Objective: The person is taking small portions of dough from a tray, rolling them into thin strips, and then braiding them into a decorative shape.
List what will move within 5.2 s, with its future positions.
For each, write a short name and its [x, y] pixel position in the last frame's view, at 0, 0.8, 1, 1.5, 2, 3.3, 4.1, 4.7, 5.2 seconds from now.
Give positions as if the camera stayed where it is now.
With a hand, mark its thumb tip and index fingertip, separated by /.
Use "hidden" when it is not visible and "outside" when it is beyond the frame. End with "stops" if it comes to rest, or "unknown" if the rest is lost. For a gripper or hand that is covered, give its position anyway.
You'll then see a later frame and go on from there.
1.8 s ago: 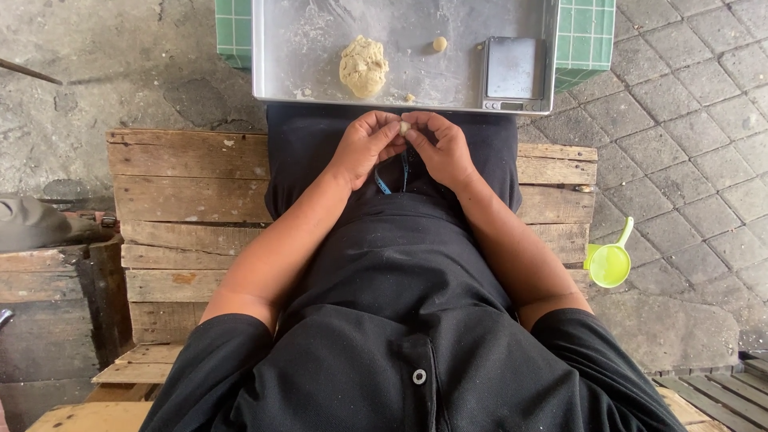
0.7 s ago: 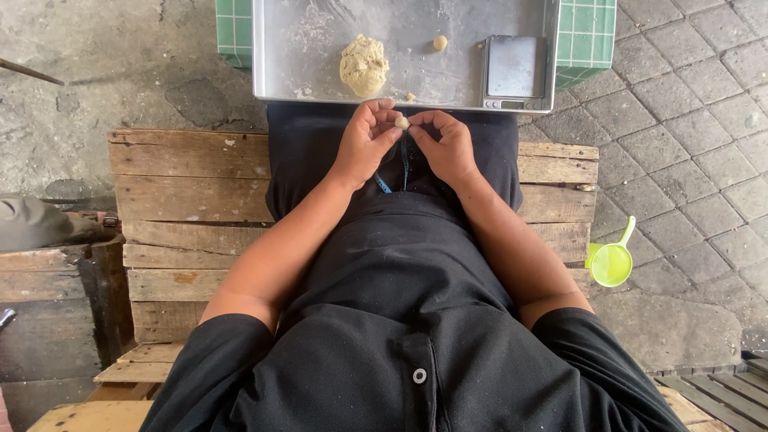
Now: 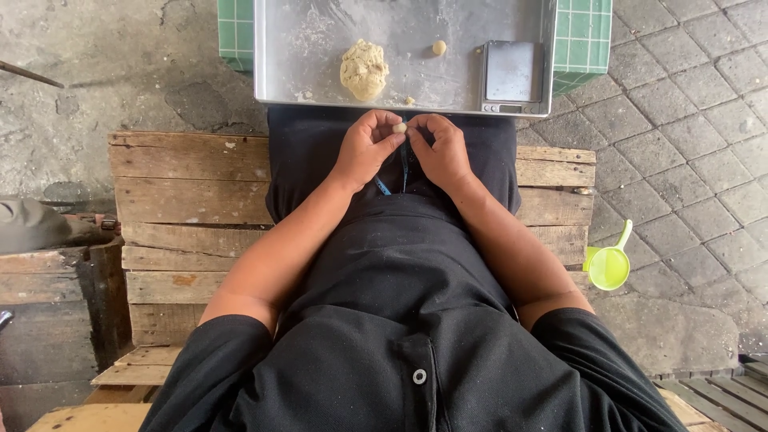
small piece of pale dough: [400, 128] [378, 114] [379, 113] [389, 120] [402, 127] stops
left hand: [405, 135]/[400, 121] [377, 116]/[378, 104] [372, 113]/[377, 101] [382, 116]/[389, 113] [397, 126]/[401, 119] [403, 142]/[404, 124] [404, 144]/[401, 132] [402, 139]/[401, 132] [400, 138]/[400, 130]
right hand: [412, 126]/[413, 127] [393, 75]/[375, 68] [404, 83]/[383, 57] [395, 125]/[396, 118] [402, 134]/[406, 122] stops

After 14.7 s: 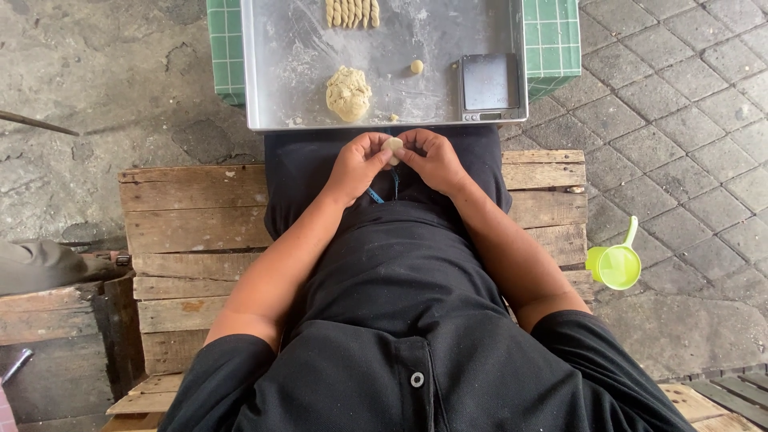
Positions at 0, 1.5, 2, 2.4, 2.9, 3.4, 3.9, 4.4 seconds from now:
left hand: [393, 149]/[393, 143] [390, 158]/[391, 148] [387, 151]/[384, 143] [386, 148]/[382, 138] [390, 151]/[384, 140] [391, 152]/[387, 145] [393, 148]/[392, 149] [378, 139]/[382, 144]
right hand: [395, 149]/[396, 146] [395, 159]/[397, 148] [394, 150]/[394, 145] [395, 148]/[396, 142] [403, 148]/[398, 136] [395, 152]/[402, 133] [393, 157]/[399, 139] [451, 149]/[449, 135]

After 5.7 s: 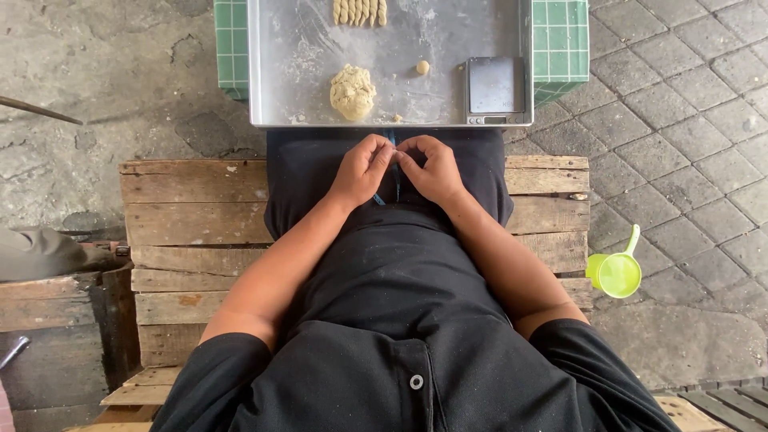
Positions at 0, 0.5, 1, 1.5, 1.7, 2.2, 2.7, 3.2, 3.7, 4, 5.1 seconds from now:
right hand: [399, 152]/[399, 149] [401, 145]/[401, 145] [408, 137]/[402, 144] [408, 138]/[399, 141] [400, 145]/[400, 148] [399, 145]/[399, 149] [399, 142]/[396, 142] stops

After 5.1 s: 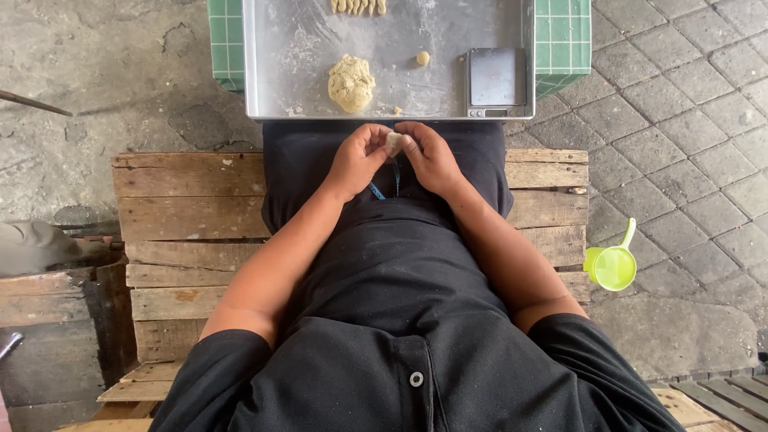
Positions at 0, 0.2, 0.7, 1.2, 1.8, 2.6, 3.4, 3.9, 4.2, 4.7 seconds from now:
right hand: [404, 133]/[397, 129] [402, 140]/[402, 141] [403, 139]/[402, 141] [401, 140]/[402, 145] [396, 143]/[400, 144] [400, 139]/[401, 124] [398, 145]/[400, 150] [404, 139]/[404, 139] [403, 138]/[398, 137] [395, 139]/[396, 139]

